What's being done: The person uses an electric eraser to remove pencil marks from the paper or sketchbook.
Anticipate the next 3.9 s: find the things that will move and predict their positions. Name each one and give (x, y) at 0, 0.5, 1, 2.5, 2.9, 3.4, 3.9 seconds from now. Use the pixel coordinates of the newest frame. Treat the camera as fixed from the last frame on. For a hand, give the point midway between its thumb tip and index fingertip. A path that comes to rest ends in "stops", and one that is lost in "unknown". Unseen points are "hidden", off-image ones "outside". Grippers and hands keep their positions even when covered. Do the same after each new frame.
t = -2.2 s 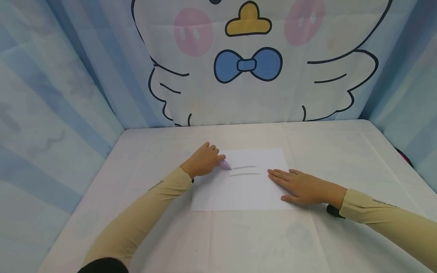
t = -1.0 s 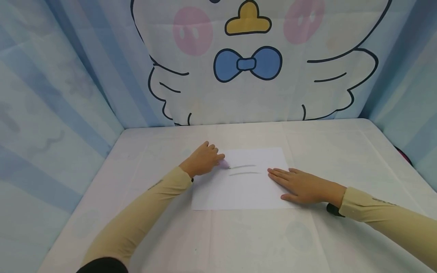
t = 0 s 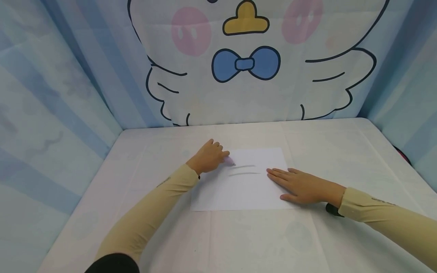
purple electric eraser: (229, 161) (228, 161) (227, 161) (224, 163) (222, 163) (221, 165) (225, 164)

